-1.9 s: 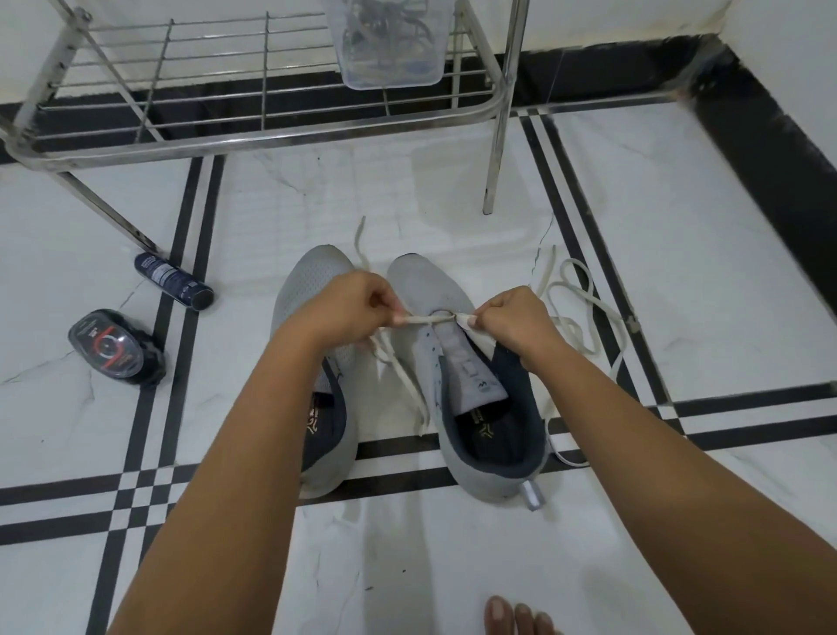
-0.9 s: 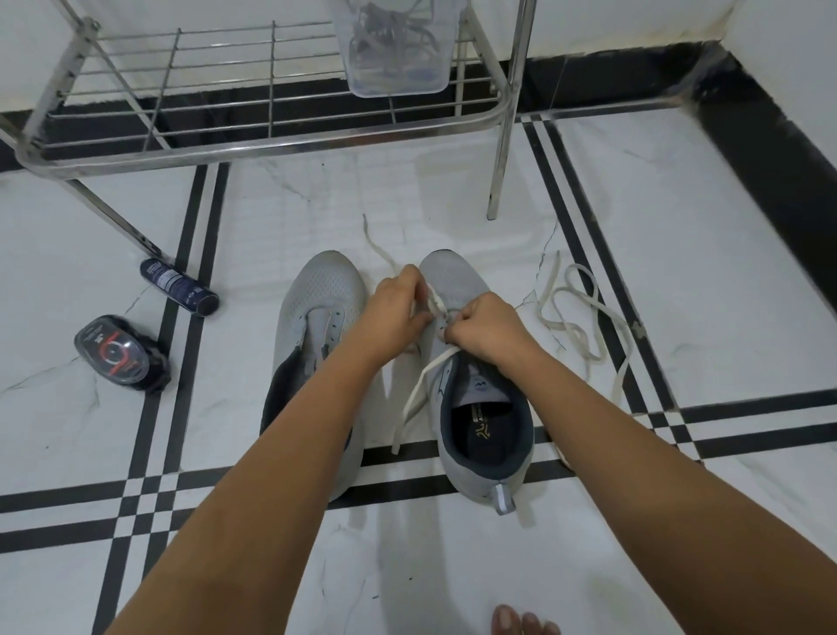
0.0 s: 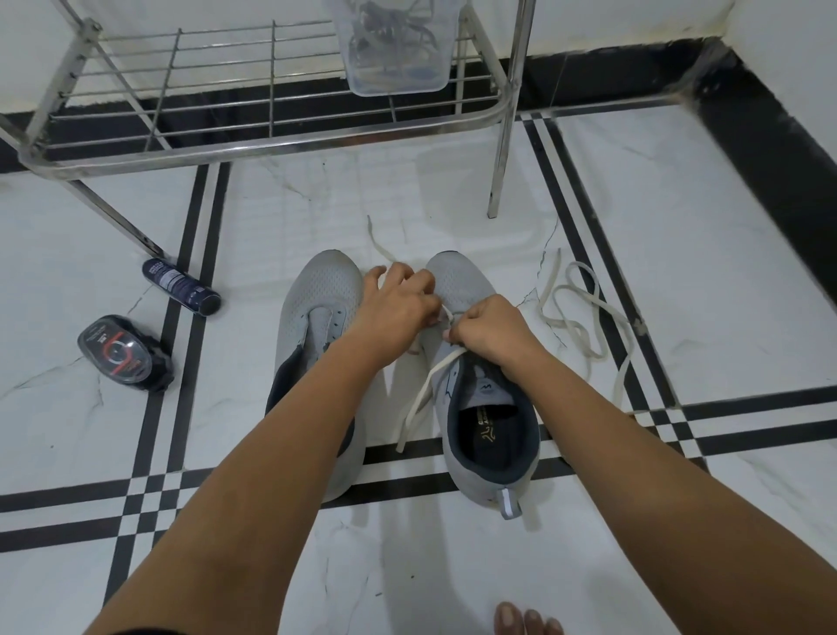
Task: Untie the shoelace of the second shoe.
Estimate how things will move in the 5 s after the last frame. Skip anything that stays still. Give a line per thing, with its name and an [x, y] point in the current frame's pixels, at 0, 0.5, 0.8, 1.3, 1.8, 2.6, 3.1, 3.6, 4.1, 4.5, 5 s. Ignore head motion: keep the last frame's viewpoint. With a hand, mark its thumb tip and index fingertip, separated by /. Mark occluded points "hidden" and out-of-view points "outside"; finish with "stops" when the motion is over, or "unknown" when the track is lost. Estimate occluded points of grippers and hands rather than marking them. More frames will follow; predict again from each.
old white shoelace: [421, 343] [411, 308] [404, 318] [404, 302] [402, 315] [394, 332] [401, 353] [393, 340] [400, 351] [408, 349] [411, 356]
left hand: [433, 316]/[432, 308] [442, 296]/[434, 298] [371, 236]/[384, 241] [388, 233]/[397, 251] [400, 275]/[390, 272] [431, 286]/[427, 303] [454, 308]/[431, 310] [370, 287]/[369, 294] [418, 296]/[425, 310] [446, 312]/[430, 325] [407, 339]/[392, 306]
right hand: [451, 338]/[467, 337] [463, 332]/[478, 331] [459, 338]/[482, 334] [463, 329]/[484, 329] [456, 331]/[459, 335] [436, 337]/[444, 330] [448, 329]/[447, 337] [449, 333]/[454, 332] [450, 329]/[450, 327] [443, 320]/[445, 329] [454, 323]/[455, 330]

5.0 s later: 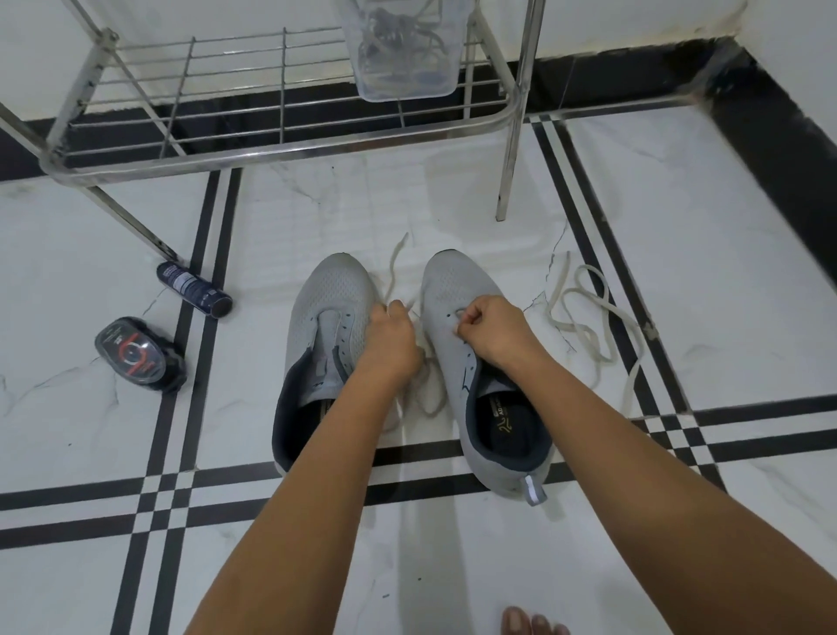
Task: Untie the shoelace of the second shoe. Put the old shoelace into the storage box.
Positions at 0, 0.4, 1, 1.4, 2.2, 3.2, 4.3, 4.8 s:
grey sneaker (right foot): [485, 376] [487, 377] [510, 373] [510, 373] [395, 359] [326, 366] stops
old white shoelace: [418, 360] [420, 360] [617, 277] [606, 321] stops
old white shoelace: [592, 319] [592, 319] [631, 318] [610, 351] [604, 335] stops
clear plastic storage box: [405, 48] [405, 48] [405, 48] [405, 48] [405, 48] [405, 48] [481, 245] [480, 349]
dark brown box lid: outside outside outside outside outside outside [477, 202] [477, 330]
left hand: [415, 342]/[400, 309] [402, 361]/[399, 356] [648, 233]/[641, 238] [622, 302]/[594, 312] [410, 347]/[388, 315] [364, 109]/[326, 90] [413, 269]/[431, 234] [533, 413]/[458, 335]
right hand: [462, 326]/[463, 333] [468, 315]/[466, 317] [621, 249]/[630, 257] [610, 327]/[610, 327] [419, 350]/[412, 343] [428, 108]/[424, 100] [563, 263]/[556, 246] [541, 369]/[528, 363]

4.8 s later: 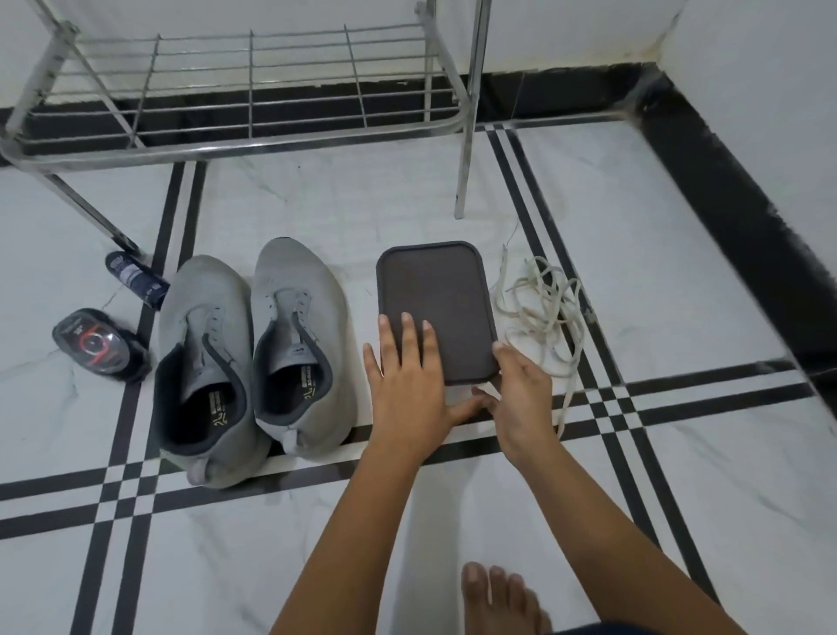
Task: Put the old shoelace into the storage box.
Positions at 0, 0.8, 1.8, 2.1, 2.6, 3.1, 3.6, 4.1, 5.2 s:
old white shoelace: [543, 308] [543, 308] [543, 308] [543, 308] [543, 308] [543, 308] [543, 308] [529, 302] [437, 230]
old white shoelace: [552, 321] [552, 321] [552, 321] [552, 321] [552, 321] [552, 321] [552, 321] [535, 340] [444, 255]
clear plastic storage box: [439, 330] [441, 314] [435, 307] stops
dark brown box lid: [437, 312] [348, 243] [351, 312] stops
new white shoelace: hidden [431, 316] [418, 321] [410, 328] [464, 336] [482, 449] [472, 428] stops
new white shoelace: hidden [435, 325] [420, 328] [412, 335] [465, 347] [491, 474] [480, 442] stops
left hand: [486, 383]/[420, 317] [323, 288]/[324, 285] [382, 355]/[366, 323] [382, 356]/[368, 322] [417, 385]/[421, 356] [436, 429]/[460, 438] [507, 395]/[494, 359] [511, 333]/[507, 299] [446, 244]/[428, 183]
right hand: [493, 344]/[481, 339] [490, 344]/[481, 342] [391, 321]/[430, 275] [394, 324]/[395, 317] [448, 342]/[447, 331] [469, 442]/[476, 436] [512, 340]/[538, 320] [503, 327]/[521, 289] [420, 213]/[434, 203]

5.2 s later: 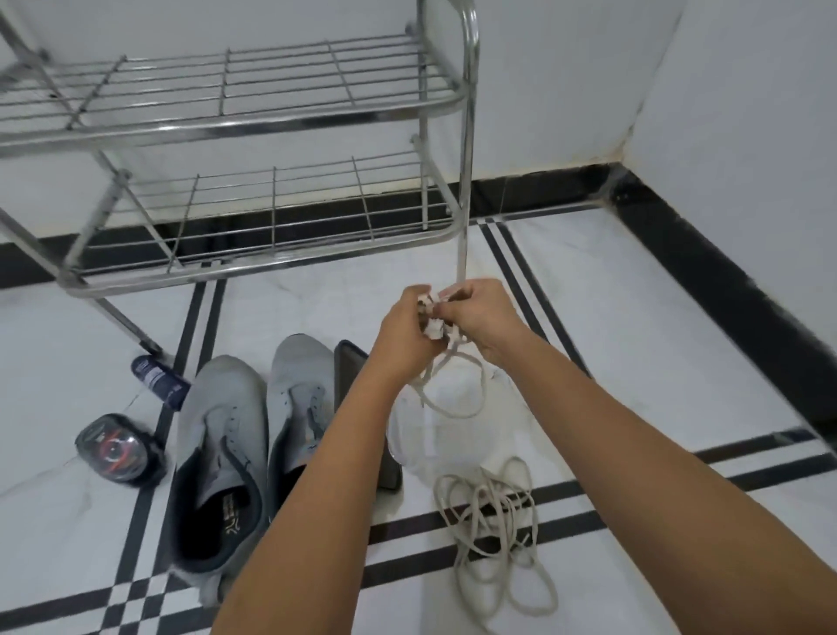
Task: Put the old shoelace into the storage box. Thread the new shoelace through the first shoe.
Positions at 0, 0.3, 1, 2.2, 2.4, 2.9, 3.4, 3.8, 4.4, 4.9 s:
old white shoelace: [439, 327] [443, 393] [458, 421] hidden hidden hidden hidden [418, 288] hidden hidden
old white shoelace: [447, 350] [447, 410] [458, 431] hidden hidden hidden hidden [424, 296] hidden hidden
clear plastic storage box: [442, 412] [442, 412] [461, 408] [436, 407] [440, 407] [438, 399] [454, 388] [414, 263] [391, 192] [397, 204]
dark brown box lid: [353, 380] [353, 380] [402, 371] [435, 391] [437, 395] [437, 382] [452, 371] [404, 197] [383, 137] [391, 142]
left hand: [449, 338]/[429, 285] [452, 383]/[418, 332] [448, 349]/[437, 342] [391, 313]/[396, 347] [393, 316]/[410, 345] [378, 353]/[398, 369] [391, 381]/[414, 374] [340, 224]/[358, 218] [342, 165]/[354, 167] [384, 261]/[383, 259]
right hand: [423, 312]/[435, 304] [432, 357]/[441, 351] [483, 392]/[466, 391] [464, 306]/[455, 346] [453, 302]/[450, 336] [477, 341]/[459, 360] [506, 382]/[486, 377] [466, 209]/[448, 211] [426, 126]/[422, 146] [451, 231]/[450, 231]

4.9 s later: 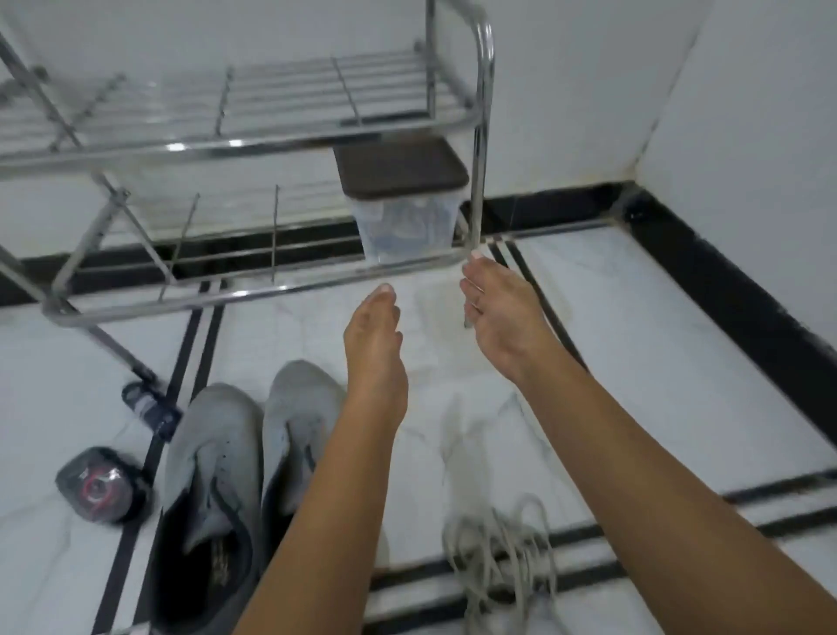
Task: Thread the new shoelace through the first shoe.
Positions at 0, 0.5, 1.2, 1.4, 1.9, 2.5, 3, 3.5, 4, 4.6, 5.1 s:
grey sneaker (right foot): [301, 452] [301, 452] [301, 452] [301, 452] [301, 452] [268, 523] [371, 454] [384, 438] [408, 427] [423, 433] [423, 433]
grey sneaker (left foot): [207, 504] [207, 504] [207, 504] [207, 504] [207, 504] [207, 504] [207, 504] [222, 513] [267, 502] stops
new white shoelace: [498, 560] [509, 578] [503, 426] [504, 429] [504, 430] [504, 430] [504, 430] [504, 430] [504, 430] [499, 428] [429, 321]
new white shoelace: [504, 573] [518, 614] [513, 451] [512, 447] [505, 464] stops
left hand: [390, 289]/[390, 286] [460, 546]/[473, 568] [473, 419]/[477, 422] [471, 445]/[464, 425] [420, 454]/[422, 426] [280, 497]/[283, 483] [349, 439]/[340, 420] [254, 499]/[242, 461] [338, 460]/[311, 420] [444, 373]/[437, 343] [416, 325]/[406, 345]
right hand: [463, 256]/[461, 255] [480, 576]/[512, 505] [495, 416]/[497, 397] [513, 443]/[515, 407] [469, 481]/[470, 465] [330, 472]/[340, 498] [407, 423]/[408, 431] [328, 481]/[334, 442] [391, 443]/[383, 411] [479, 412]/[477, 410] [436, 330]/[440, 339]

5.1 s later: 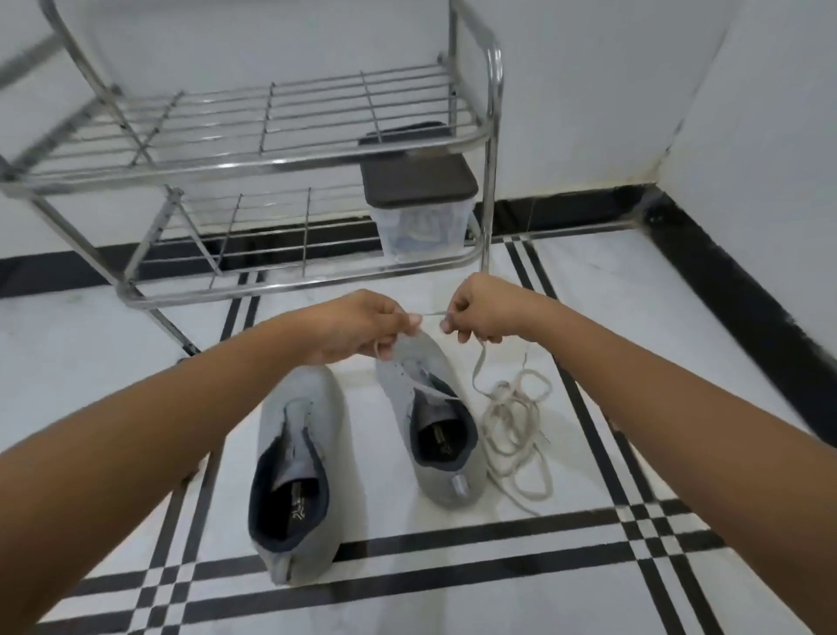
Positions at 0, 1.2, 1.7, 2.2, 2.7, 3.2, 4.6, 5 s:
new white shoelace: [434, 317] [293, 355] [299, 364] [308, 373] [301, 378] [299, 369] [343, 413] [335, 419]
left hand: [423, 320]/[413, 337] [267, 349]/[258, 371] [267, 356]/[265, 377] [281, 364]/[277, 381] [290, 354]/[283, 368] [274, 365]/[278, 377] [308, 408]/[308, 397] [299, 410]/[306, 398]
right hand: [441, 325]/[445, 333] [318, 356]/[324, 366] [329, 370]/[341, 367] [305, 385]/[314, 365] [285, 369]/[293, 371] [313, 369]/[318, 372] [319, 400]/[320, 403] [297, 417]/[315, 411]

